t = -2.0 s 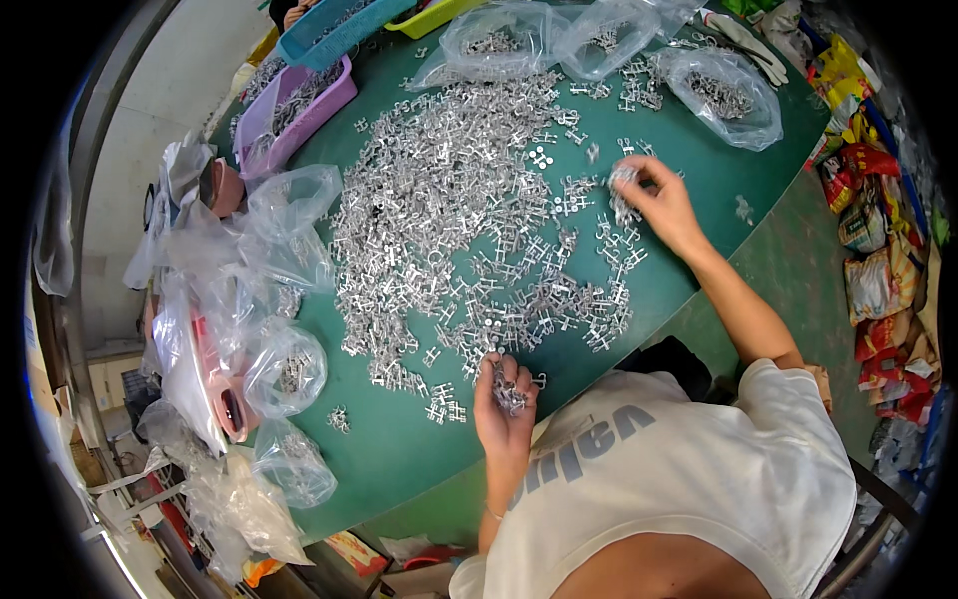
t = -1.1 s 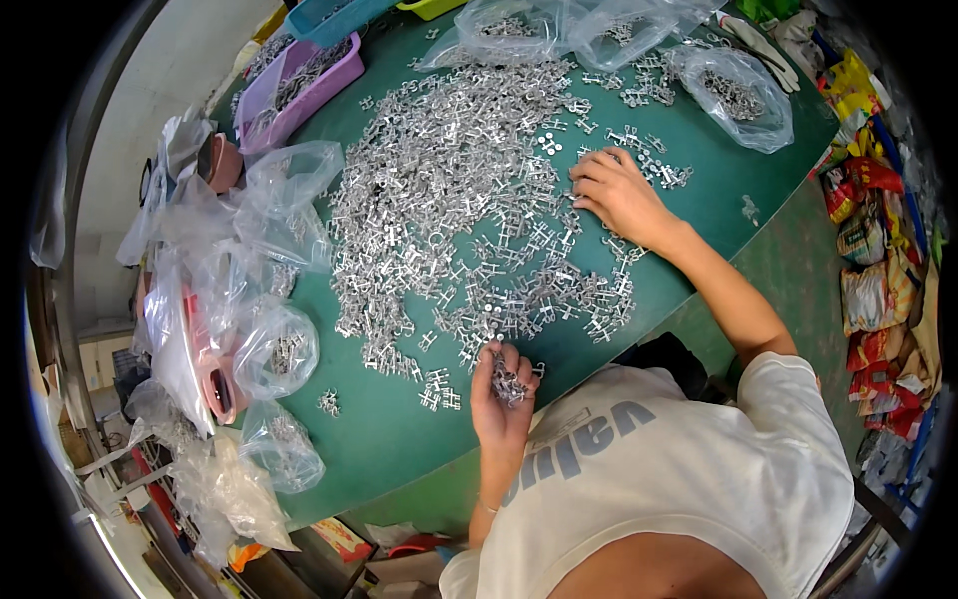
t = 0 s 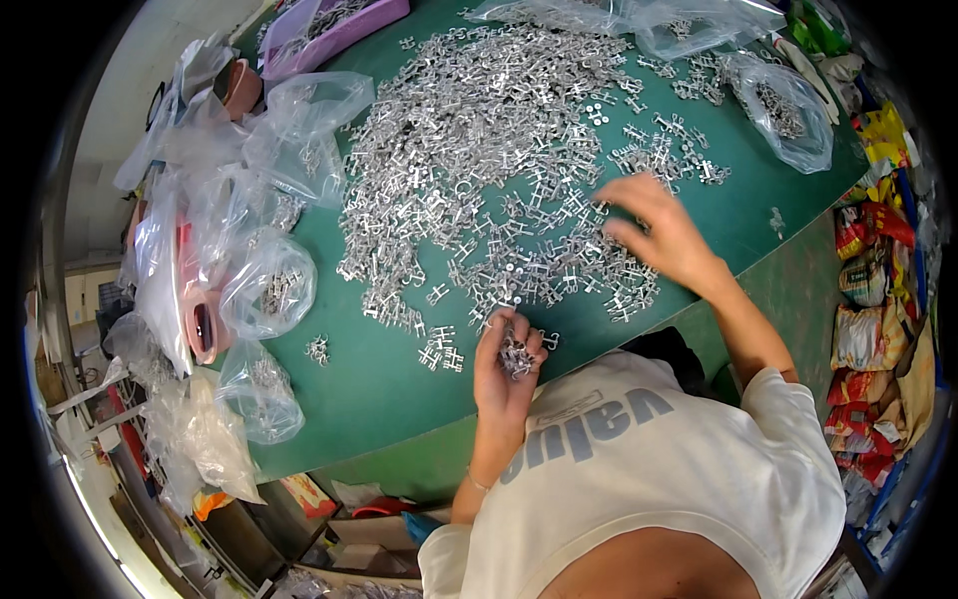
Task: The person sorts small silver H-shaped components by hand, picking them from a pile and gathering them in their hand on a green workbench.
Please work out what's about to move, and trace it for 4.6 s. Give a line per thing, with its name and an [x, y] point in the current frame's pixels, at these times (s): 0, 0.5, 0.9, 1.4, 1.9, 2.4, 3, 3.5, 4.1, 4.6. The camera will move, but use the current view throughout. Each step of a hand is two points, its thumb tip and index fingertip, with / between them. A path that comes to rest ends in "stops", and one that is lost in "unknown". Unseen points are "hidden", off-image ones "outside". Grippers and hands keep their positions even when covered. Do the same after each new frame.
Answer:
bunch of silver H-shaped components: [515, 356] [507, 376] [515, 401] [485, 393] [468, 392] [471, 393] [478, 387] [469, 342] [466, 355] [473, 363]
tangled clump of silver components: hidden hidden hidden hidden [485, 249] [509, 230] [530, 247] [493, 318] stops
left hand: [497, 320]/[509, 314] [477, 342]/[508, 349] [501, 359]/[527, 352] [461, 366]/[476, 347] [451, 368]/[460, 348] [454, 366]/[462, 347] [463, 361]/[471, 339] [487, 329]/[484, 310] [486, 336]/[468, 319] [489, 340]/[469, 327]
right hand: [611, 234]/[600, 201] [574, 253]/[560, 218] [558, 235]/[538, 212] [426, 284]/[393, 269] [484, 235]/[467, 222] [516, 230]/[495, 204] [533, 249]/[506, 228] [515, 310]/[487, 307] [507, 323]/[486, 297] [512, 303]/[492, 294]

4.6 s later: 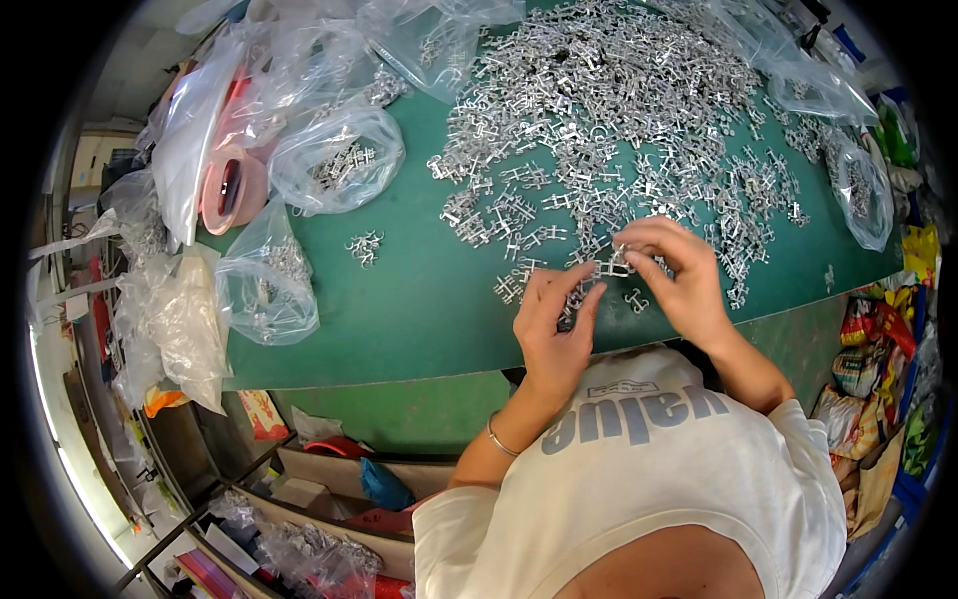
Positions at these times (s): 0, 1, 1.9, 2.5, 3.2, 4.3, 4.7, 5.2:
bunch of silver H-shaped components: [570, 305] [548, 296] [562, 303] [563, 300] [549, 293] [543, 286] [557, 290] [553, 293]
tangled clump of silver components: [612, 265] [592, 266] [594, 263] stops
left hand: [593, 287]/[584, 264] [568, 270]/[559, 255] [582, 281]/[570, 257] [582, 277]/[576, 265] [580, 275]/[575, 266] [572, 267]/[573, 270] [574, 267]/[580, 269] [561, 265]/[567, 266]
right hand: [631, 255]/[617, 240] [619, 264]/[600, 264] [604, 268]/[609, 291] [609, 274]/[624, 286] [613, 259]/[613, 287] [622, 247]/[618, 280] [608, 241]/[581, 248] [621, 259]/[584, 224]

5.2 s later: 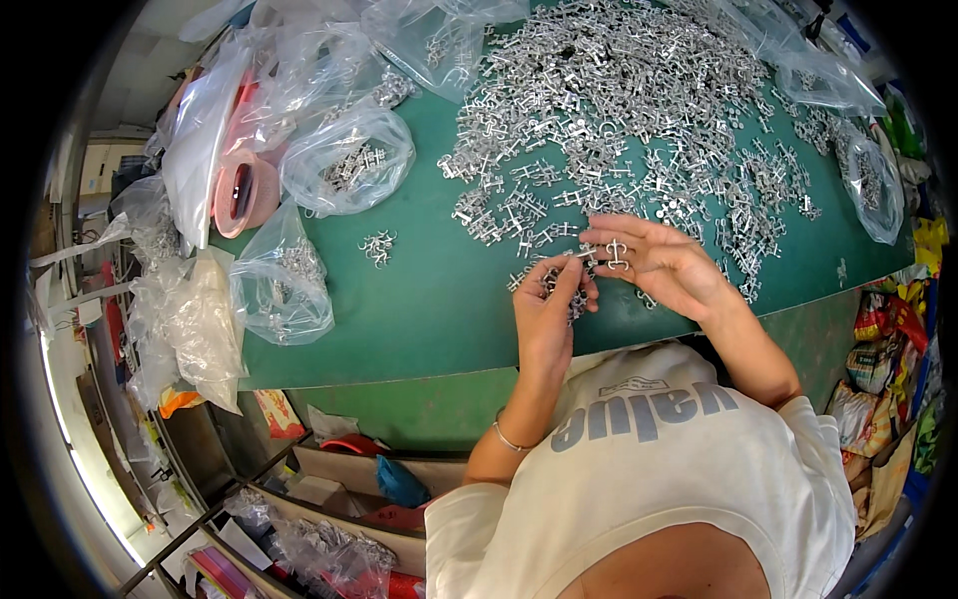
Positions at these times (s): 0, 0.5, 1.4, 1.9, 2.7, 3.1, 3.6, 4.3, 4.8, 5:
bunch of silver H-shaped components: [566, 291] [573, 294] [540, 310] [491, 313] [492, 309] [498, 307] [508, 310] [509, 309] [511, 305] [554, 309]
tangled clump of silver components: [608, 256] [629, 245] [610, 232] hidden hidden hidden hidden hidden hidden hidden
small handful of silver pieces: hidden hidden hidden hidden hidden hidden [612, 189] [609, 208] [615, 225] [634, 230]
left hand: [573, 262]/[579, 263] [560, 257]/[574, 254] [526, 276]/[538, 267] [467, 284]/[478, 269] [475, 279]/[479, 264] [470, 280]/[485, 264] [482, 280]/[491, 265] [485, 280]/[493, 264] [492, 278]/[501, 263] [549, 273]/[562, 263]
right hand: [633, 255]/[595, 220] [631, 253]/[615, 225] [603, 235]/[583, 224] [543, 253]/[530, 229] [569, 232]/[561, 216] [570, 243]/[568, 234] [575, 194]/[569, 197] [583, 187]/[569, 197] [581, 223]/[576, 215] [612, 262]/[599, 250]

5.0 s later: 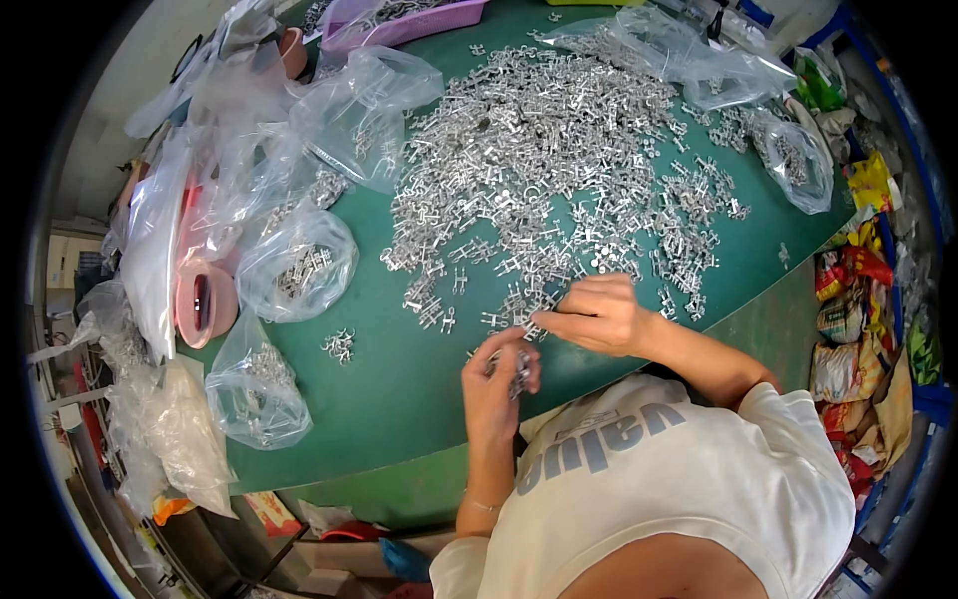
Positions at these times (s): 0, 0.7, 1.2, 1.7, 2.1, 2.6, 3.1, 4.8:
bunch of silver H-shaped components: [516, 371] [530, 340] [510, 362] [538, 360] [536, 357] [540, 359] [551, 352] [553, 311]
small handful of silver pieces: [577, 283] [640, 285] [599, 293] [611, 307] [623, 322] [622, 316] [630, 304] hidden
silver H-shaped component: hidden hidden hidden [561, 327] [566, 330] [569, 322] [581, 313] hidden
left hand: [506, 339]/[516, 327] [539, 311]/[546, 304] [519, 336]/[522, 326] [534, 329]/[549, 325] [548, 330]/[552, 327] [546, 330]/[553, 326] [555, 328]/[564, 328] [550, 283]/[558, 293]
right hand: [561, 318]/[548, 310] [608, 284]/[606, 274] [586, 310]/[585, 286] [587, 331]/[574, 321] [588, 333]/[585, 317] [589, 315]/[583, 326] [595, 306]/[588, 317] [710, 85]/[711, 85]

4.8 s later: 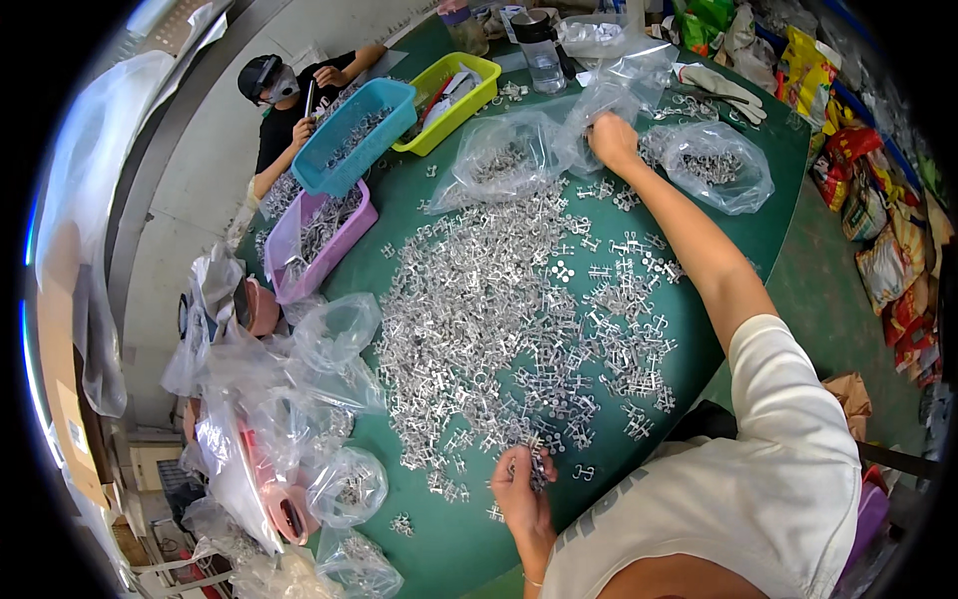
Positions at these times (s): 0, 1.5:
left hand: [518, 450]/[529, 452] [547, 456]/[533, 436]
right hand: [593, 132]/[595, 129] [568, 441]/[555, 409]

